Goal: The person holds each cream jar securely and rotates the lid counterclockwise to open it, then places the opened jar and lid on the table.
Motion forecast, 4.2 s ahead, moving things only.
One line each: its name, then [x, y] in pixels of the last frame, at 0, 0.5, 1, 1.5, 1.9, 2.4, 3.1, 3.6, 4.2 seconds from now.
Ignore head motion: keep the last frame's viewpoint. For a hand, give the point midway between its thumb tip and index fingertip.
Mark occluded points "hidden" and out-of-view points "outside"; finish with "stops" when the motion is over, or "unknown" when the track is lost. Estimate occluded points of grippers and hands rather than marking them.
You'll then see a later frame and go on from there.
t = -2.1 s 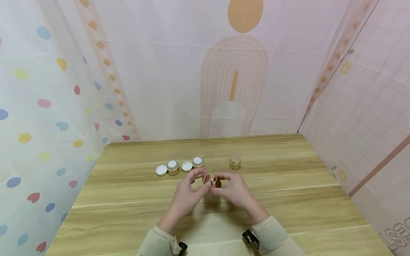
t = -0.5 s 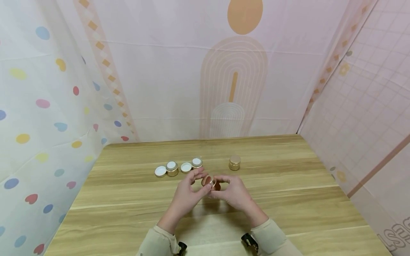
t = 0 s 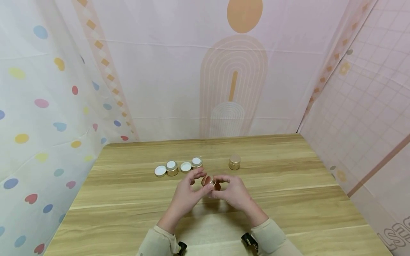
small gold cream jar: [215, 186] [216, 186] [215, 187] [215, 187] [215, 187] [214, 187] [218, 182] [221, 176] [218, 174]
left hand: [199, 175] [199, 176] [200, 178] [200, 178] [200, 178] [195, 177] [194, 182] [192, 183] [197, 178]
right hand: [200, 185] [199, 186] [199, 186] [198, 186] [199, 187] [202, 188] [206, 183] [210, 178] [208, 175]

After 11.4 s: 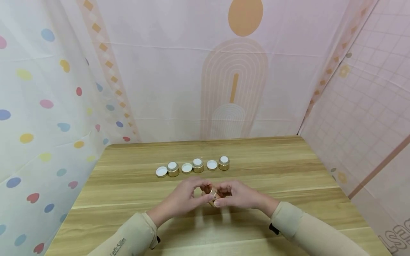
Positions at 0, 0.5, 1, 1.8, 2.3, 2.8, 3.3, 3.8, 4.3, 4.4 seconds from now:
left hand: [205, 192] [204, 191] [203, 184] [204, 192] [202, 186] stops

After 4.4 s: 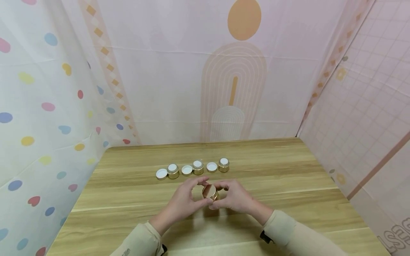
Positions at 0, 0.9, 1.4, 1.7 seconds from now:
gold lid with white lining: [209, 191] [211, 183] stops
left hand: [202, 187] [200, 182] [199, 178] [200, 178]
right hand: [199, 199] [201, 188] stops

